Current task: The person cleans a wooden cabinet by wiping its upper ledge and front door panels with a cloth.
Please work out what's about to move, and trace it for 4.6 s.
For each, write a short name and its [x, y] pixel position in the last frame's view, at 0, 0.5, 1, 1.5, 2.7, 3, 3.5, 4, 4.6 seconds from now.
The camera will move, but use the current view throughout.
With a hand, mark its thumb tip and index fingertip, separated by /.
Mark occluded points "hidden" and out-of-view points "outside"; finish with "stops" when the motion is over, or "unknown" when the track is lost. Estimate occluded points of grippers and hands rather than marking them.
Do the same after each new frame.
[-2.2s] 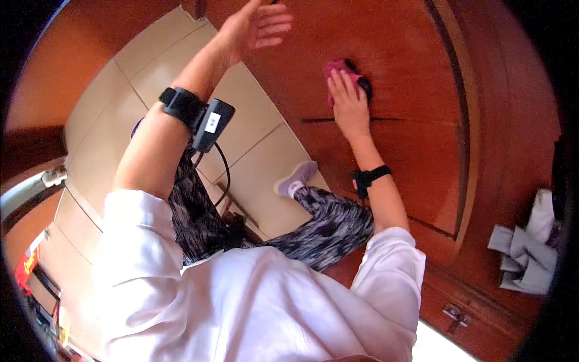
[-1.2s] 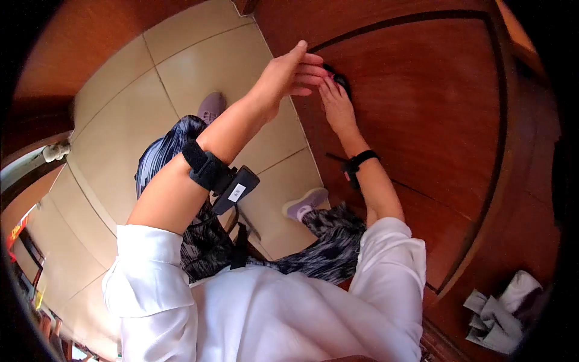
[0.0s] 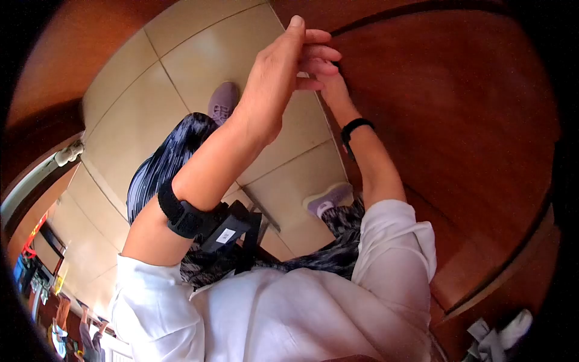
pink and black cleaning cloth: [333, 69] [360, 122] [357, 59] [377, 126] [439, 93] [381, 110] [353, 134] [432, 180] [446, 189]
left hand: [301, 16]/[329, 36] [306, 15]/[334, 38] [307, 11]/[335, 37] [309, 8]/[339, 34] [326, 14]/[348, 41] [329, 18]/[349, 43] [343, 25]/[354, 52] [311, 25]/[325, 34] [322, 65]/[327, 63]
right hand: [310, 76]/[306, 59] [360, 140]/[354, 122] [343, 80]/[337, 57] [379, 149]/[371, 132] [426, 111]/[418, 82] [378, 132]/[369, 110] [357, 156]/[355, 145] [425, 204]/[421, 186] [434, 206]/[437, 191]

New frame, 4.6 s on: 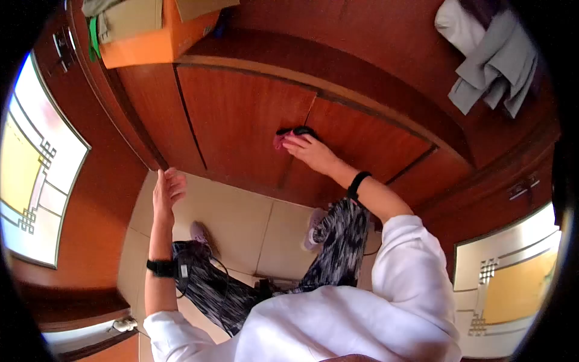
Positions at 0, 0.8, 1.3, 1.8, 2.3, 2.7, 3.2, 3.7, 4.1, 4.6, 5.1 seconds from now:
pink and black cleaning cloth: [292, 138] [413, 150] [420, 121] [337, 81] [376, 91] [439, 128] [384, 106] [425, 120] [324, 83] [428, 139] [450, 156]
left hand: [159, 170]/[174, 168] [171, 304]/[172, 304] [180, 302]/[182, 303] [189, 313]/[191, 314] [193, 318]/[195, 319] [175, 311]/[175, 308] [199, 205]/[191, 196] [192, 219]/[187, 221] [248, 220]/[252, 203] outside [350, 322]/[354, 319]
right hand: [304, 150]/[291, 145] [440, 125]/[436, 125] [417, 101]/[424, 94] [315, 57]/[324, 46] [366, 77]/[370, 64] [431, 110]/[439, 111] [378, 92]/[375, 80] [417, 103]/[421, 99] [315, 61]/[319, 51] [423, 131]/[431, 116] [449, 136]/[452, 135]

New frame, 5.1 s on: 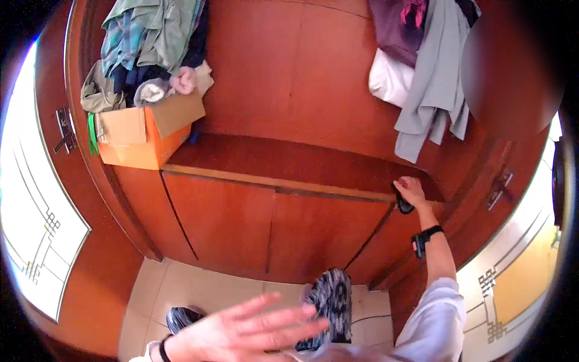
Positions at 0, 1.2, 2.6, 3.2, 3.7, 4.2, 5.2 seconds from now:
pink and black cleaning cloth: [403, 197] [417, 193] [389, 221] [408, 233] [386, 233] [395, 247] [392, 238]
left hand: [280, 354]/[281, 351] [231, 269]/[235, 264] [182, 299]/[181, 302] [180, 301]/[180, 303] [188, 296]/[186, 300] [179, 301]/[176, 305] [178, 301]/[177, 304]
right hand: [395, 180]/[400, 178] [411, 182]/[411, 175] [387, 214]/[400, 213] [412, 226]/[418, 229] [399, 226]/[403, 228] [402, 241]/[408, 242] [394, 235]/[401, 239]

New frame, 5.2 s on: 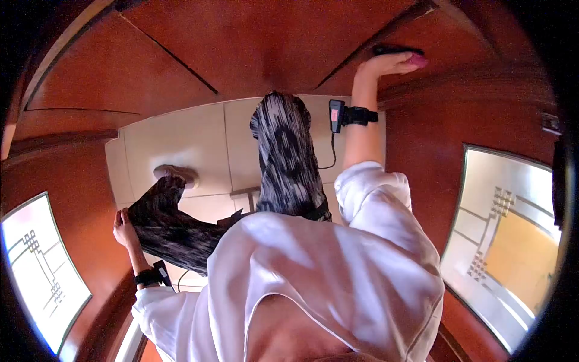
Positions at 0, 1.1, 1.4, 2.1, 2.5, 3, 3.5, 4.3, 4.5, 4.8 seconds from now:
pink and black cleaning cloth: [404, 56] [377, 79] [359, 70] [376, 10] outside outside [336, 8] outside [362, 7] [490, 20]
left hand: [123, 208]/[126, 208] [121, 220]/[124, 220] [121, 215]/[124, 215] [120, 214]/[123, 212] stops
right hand: [409, 53]/[419, 62] [394, 79]/[388, 83] [380, 65]/[370, 60] [339, 11]/outside [260, 18]/[227, 10] [229, 10]/[197, 6] [305, 20]/[290, 3] [253, 14]/[216, 14] [347, 13]/outside unknown

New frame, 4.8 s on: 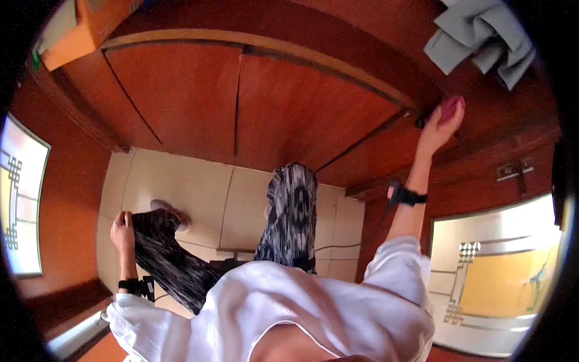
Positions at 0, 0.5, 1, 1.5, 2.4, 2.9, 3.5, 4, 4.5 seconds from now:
pink and black cleaning cloth: [443, 111] [372, 54] [432, 97] [374, 63] [369, 42] [447, 110] [347, 42] [345, 50] [429, 108]
right hand: [433, 104]/[443, 97] [352, 47]/[349, 37] [428, 80]/[431, 80] [368, 55]/[364, 47] [348, 35]/[345, 26] [441, 97]/[449, 98] [324, 41]/[320, 30] [322, 59]/[334, 39] [415, 106]/[428, 92]

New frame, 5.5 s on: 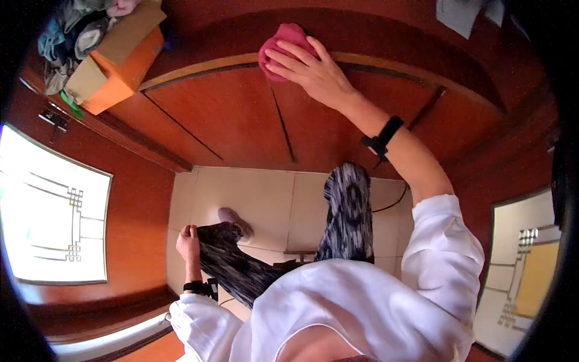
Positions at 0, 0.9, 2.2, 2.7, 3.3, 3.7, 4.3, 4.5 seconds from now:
pink and black cleaning cloth: [286, 52] [280, 93] hidden [333, 119] [322, 141] [375, 99] [364, 139] [343, 152]
left hand: [192, 223]/[193, 226] [193, 205]/[195, 206] [306, 145]/[310, 139] [296, 160]/[296, 157] [293, 120]/[295, 121] [276, 121]/[280, 122] [238, 186]/[241, 185] [239, 185]/[241, 185]
right hand: [299, 70]/[271, 62] [291, 104]/[272, 99] [316, 149]/[305, 143] [343, 130]/[326, 122] [326, 152]/[314, 139] [355, 101]/[374, 88] [361, 133]/[367, 133] [357, 147]/[351, 143]

